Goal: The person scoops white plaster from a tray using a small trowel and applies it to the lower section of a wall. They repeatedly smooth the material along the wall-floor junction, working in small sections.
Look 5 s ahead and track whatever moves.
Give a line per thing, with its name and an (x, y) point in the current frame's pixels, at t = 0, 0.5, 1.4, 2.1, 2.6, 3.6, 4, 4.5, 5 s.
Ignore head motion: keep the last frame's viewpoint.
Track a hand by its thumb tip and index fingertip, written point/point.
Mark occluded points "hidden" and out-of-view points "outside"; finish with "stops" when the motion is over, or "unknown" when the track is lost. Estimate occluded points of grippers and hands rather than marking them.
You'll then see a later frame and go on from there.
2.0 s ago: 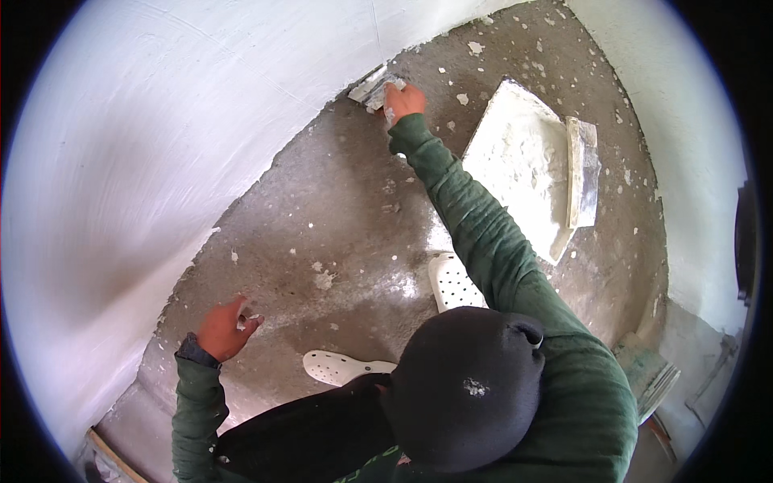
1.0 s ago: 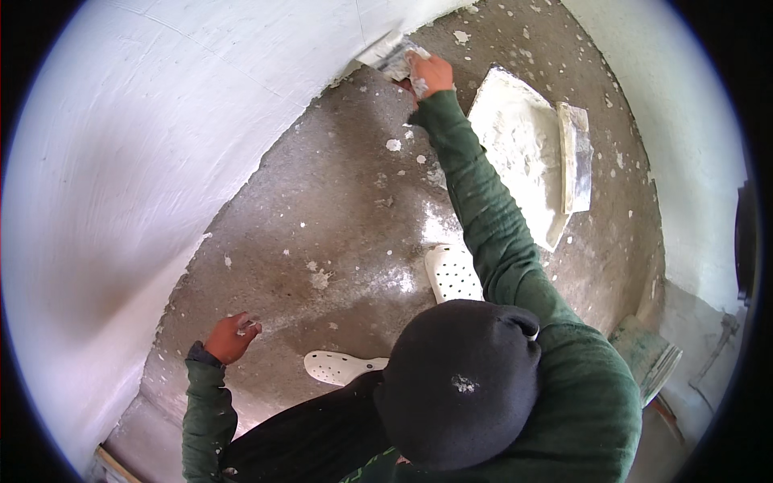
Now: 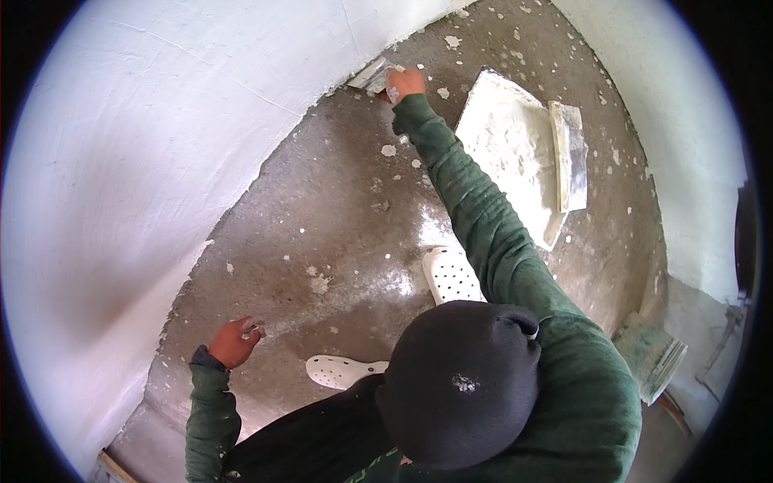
small plaster-covered trowel: (376, 76) (350, 103) (334, 104) (489, 113) (525, 141) (516, 107) (442, 50) (431, 53) (445, 46)
left hand: (260, 331)/(261, 324) (256, 337)/(255, 329) (254, 349)/(254, 342) (258, 350)/(261, 341) (287, 345)/(289, 336) (310, 320)/(310, 314) (301, 321)/(301, 314) (306, 326)/(307, 320) (303, 328)/(305, 322)
right hand: (379, 76)/(389, 76) (361, 97)/(361, 103) (337, 99)/(342, 106) (497, 107)/(502, 120) (533, 131)/(538, 138) (529, 113)/(523, 113) (453, 62)/(457, 62) (436, 53)/(444, 50) (457, 48)/(455, 48)

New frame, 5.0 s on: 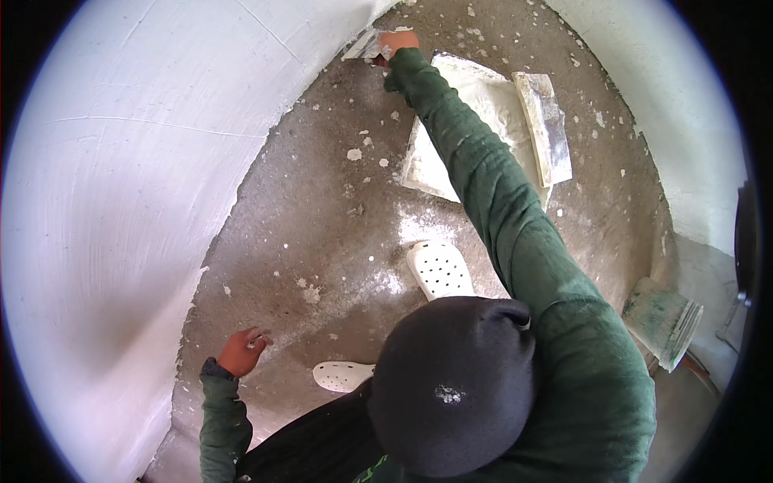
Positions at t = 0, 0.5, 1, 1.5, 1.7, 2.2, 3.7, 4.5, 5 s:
small plaster-covered trowel: (366, 45) (359, 22) (306, 38) (445, 143) (421, 161) (421, 173) (213, 185) (201, 210) (445, 138)
left hand: (264, 343)/(268, 338) (261, 345)/(266, 339) (253, 358)/(258, 351) (250, 349)/(253, 342) (251, 351)/(254, 344) (251, 358)/(254, 349) (230, 380)/(233, 372) (238, 376)/(240, 369) (249, 357)/(253, 350)
right hand: (378, 43)/(378, 43) (366, 32)/(373, 31) (316, 49)/(327, 36) (450, 131)/(461, 132) (424, 152)/(435, 154) (425, 163)/(430, 169) (214, 184)/(214, 182) (209, 206)/(213, 197) (453, 142)/(467, 130)

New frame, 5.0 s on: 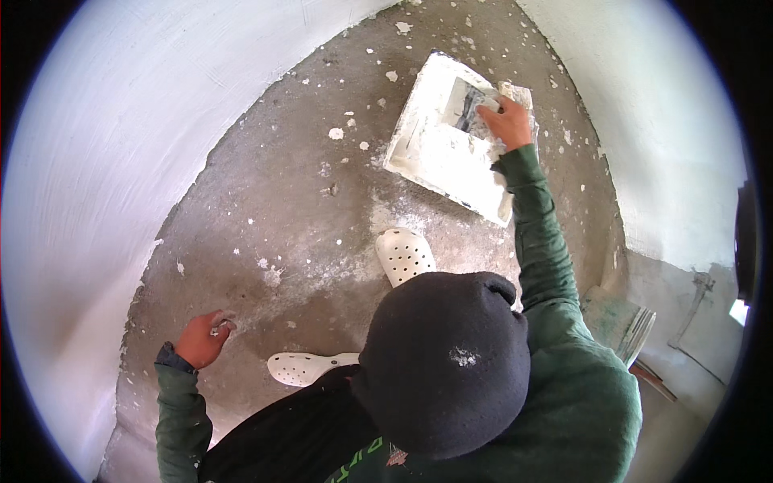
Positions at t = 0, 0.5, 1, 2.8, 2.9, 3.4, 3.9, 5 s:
small plaster-covered trowel: (470, 109) (450, 68) (441, 102) (178, 169) (211, 152) (210, 149) (275, 98) (432, 126)
left hand: (228, 330)/(231, 321) (236, 327)/(237, 315) (236, 328)/(237, 318) (202, 361)/(206, 352) (200, 362)/(204, 353) (204, 361)/(205, 354) (208, 348)/(212, 338) (237, 331)/(242, 321)
right hand: (479, 112)/(489, 107) (448, 60)/(458, 62) (448, 92)/(458, 102) (196, 153)/(196, 160) (221, 147)/(219, 154) (217, 137)/(219, 147) (291, 97)/(299, 92) (435, 114)/(449, 122)

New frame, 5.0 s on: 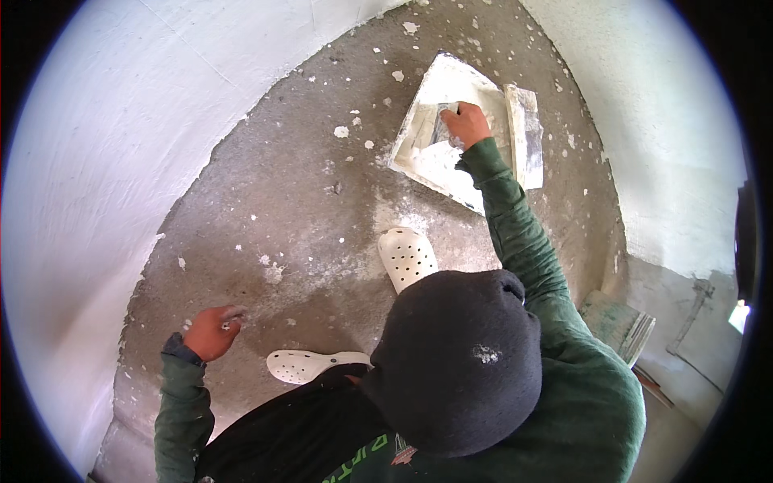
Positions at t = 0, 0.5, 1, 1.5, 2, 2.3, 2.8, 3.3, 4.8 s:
small plaster-covered trowel: (440, 124) (429, 131) (217, 196) (176, 217) (191, 201) (237, 174) (238, 169) (230, 169) (188, 199)
left hand: (239, 324)/(244, 313) (234, 330)/(238, 320) (199, 361)/(202, 350) (198, 372)/(200, 362) (187, 329)/(183, 308) (178, 217)/(179, 184) (185, 190)/(188, 153) (191, 183)/(186, 153) (177, 220)/(158, 197)
right hand: (442, 112)/(457, 120) (441, 122)/(448, 131) (235, 194)/(231, 194) (182, 212)/(183, 220) (203, 202)/(200, 204) (250, 176)/(244, 173) (253, 172)/(248, 170) (242, 169)/(240, 171) (197, 197)/(193, 197)

